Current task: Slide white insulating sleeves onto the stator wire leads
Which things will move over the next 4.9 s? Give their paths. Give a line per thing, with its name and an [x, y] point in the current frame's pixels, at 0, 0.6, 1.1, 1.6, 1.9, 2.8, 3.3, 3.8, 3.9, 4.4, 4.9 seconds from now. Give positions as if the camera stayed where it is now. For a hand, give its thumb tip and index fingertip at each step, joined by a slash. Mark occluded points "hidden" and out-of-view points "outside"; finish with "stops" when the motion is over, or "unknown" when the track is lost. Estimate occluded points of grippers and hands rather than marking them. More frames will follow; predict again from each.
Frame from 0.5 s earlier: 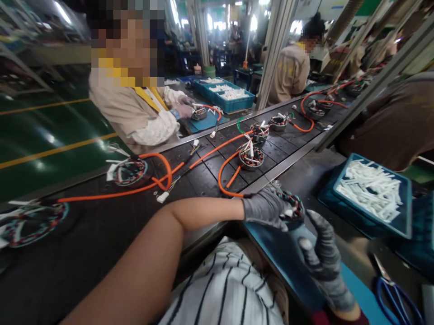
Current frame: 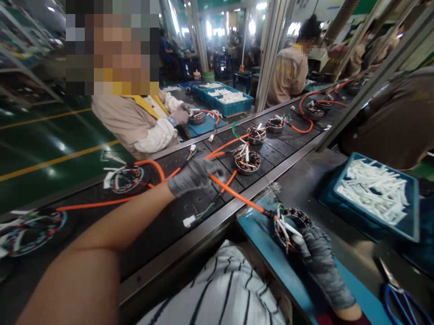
wound stator with orange cable: [293, 229] [296, 230] [284, 233] [283, 232] [286, 234] [294, 201] [291, 198] [287, 198] stops
white insulating sleeve: hidden hidden hidden hidden hidden hidden hidden hidden hidden [325, 236] [301, 220]
left hand: [222, 181]/[219, 176] [296, 220]/[298, 204] [307, 228]/[295, 221] [291, 218]/[284, 215] [288, 230]/[293, 218] [281, 210]/[300, 198] [287, 213]/[294, 207] [294, 216]/[305, 210] [295, 216]/[303, 210] [296, 215]/[295, 211] [294, 216]/[293, 212]
right hand: [296, 237]/[293, 233] [313, 247]/[314, 235] [315, 246]/[311, 237] [298, 231]/[290, 218] [308, 235]/[304, 216] [315, 228]/[326, 215] [290, 214]/[284, 212] [354, 195]/[355, 197] [353, 193]/[354, 194] [328, 241]/[326, 240] [303, 219]/[297, 224]

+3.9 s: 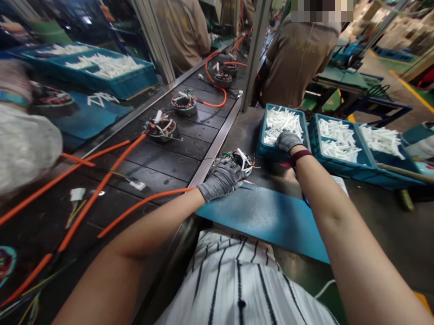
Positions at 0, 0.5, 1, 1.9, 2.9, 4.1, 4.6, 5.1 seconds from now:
wound stator with orange cable: [235, 167] [235, 166] [233, 167] [233, 168] [232, 169] [230, 183] stops
white insulating sleeve: hidden [267, 184] [248, 182] [253, 183] [249, 181] [241, 195] [243, 201] [243, 201]
white insulating sleeve: hidden hidden hidden [272, 154] [247, 168] [250, 192] [246, 194] [243, 196]
left hand: [243, 181]/[248, 172] [244, 179]/[242, 176] [243, 181]/[242, 178] [243, 187]/[242, 180] [240, 173]/[243, 171] [235, 192]/[239, 192] [234, 192]/[238, 191] unknown
right hand: [275, 140]/[276, 141] [270, 186]/[269, 186] [249, 181]/[247, 187] [271, 153]/[270, 153] [239, 169]/[239, 167] [248, 195]/[241, 196] [254, 192]/[250, 199] [243, 200]/[242, 200]

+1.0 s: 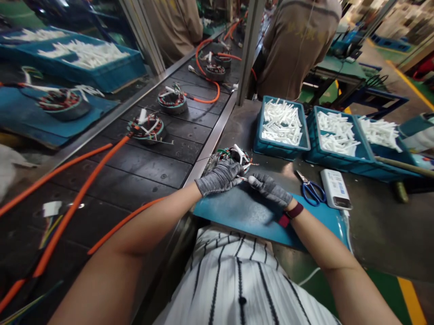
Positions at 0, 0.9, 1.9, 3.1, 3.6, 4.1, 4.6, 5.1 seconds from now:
wound stator with orange cable: [230, 164] [230, 165] [229, 165] [226, 180] [227, 183] [227, 182] [227, 182] [226, 186]
white insulating sleeve: [245, 179] [250, 179] [247, 178] [239, 192] [241, 198] [241, 198] [241, 198] [241, 202]
white insulating sleeve: hidden [270, 149] [244, 165] [248, 189] [244, 192] stops
left hand: [240, 178]/[239, 174] [240, 184]/[239, 176] [237, 169]/[240, 168] [232, 190]/[236, 189] [231, 189]/[235, 188] unknown
right hand: [246, 178]/[244, 183] [268, 148]/[267, 148] [236, 166]/[236, 164] [246, 192]/[239, 193] [251, 189]/[248, 196] [240, 198]/[240, 198] [246, 195]/[240, 194] [246, 191]/[245, 186]

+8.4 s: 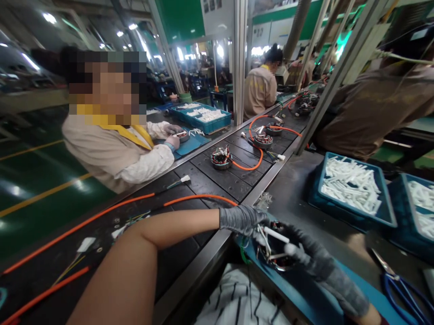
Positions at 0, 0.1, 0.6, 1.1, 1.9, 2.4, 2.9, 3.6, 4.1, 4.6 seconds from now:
wound stator with orange cable: [278, 245] [276, 245] [276, 234] [268, 216] [269, 213] stops
white insulating sleeve: hidden hidden hidden hidden hidden hidden [305, 239] [295, 239] [291, 235] [293, 242]
left hand: [264, 243]/[268, 228] [257, 239]/[261, 227] [248, 239]/[267, 228] [270, 239]/[270, 236] [280, 236]/[282, 230] [279, 232]/[281, 228] [279, 231]/[281, 226] [279, 231]/[280, 227] [278, 231]/[279, 229] [281, 233]/[278, 230]
right hand: [285, 243]/[276, 227] [281, 243]/[272, 230] [290, 247]/[295, 229] [276, 247]/[273, 257] [328, 188]/[330, 188] unknown

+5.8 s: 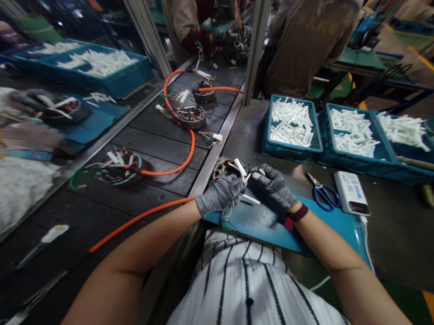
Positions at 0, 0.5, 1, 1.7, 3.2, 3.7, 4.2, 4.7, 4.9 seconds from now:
wound stator with orange cable: [191, 116] [191, 116] [191, 116] [191, 116] hidden [254, 180] [255, 193] stops
white insulating sleeve: [251, 199] [252, 196] [252, 195] [253, 189] hidden hidden hidden hidden hidden
white insulating sleeve: [260, 172] [265, 185] [256, 177] [275, 174] hidden hidden hidden hidden hidden
left hand: [240, 194]/[241, 191] [240, 191]/[241, 188] [239, 190]/[240, 187] [240, 185]/[241, 183] unknown
right hand: [254, 175]/[250, 174] [265, 182]/[258, 171] [254, 181]/[254, 186] [273, 174]/[272, 163] [269, 184]/[267, 182] [281, 186]/[277, 175] [254, 201]/[244, 192] [272, 192]/[266, 180] [258, 195]/[250, 182]

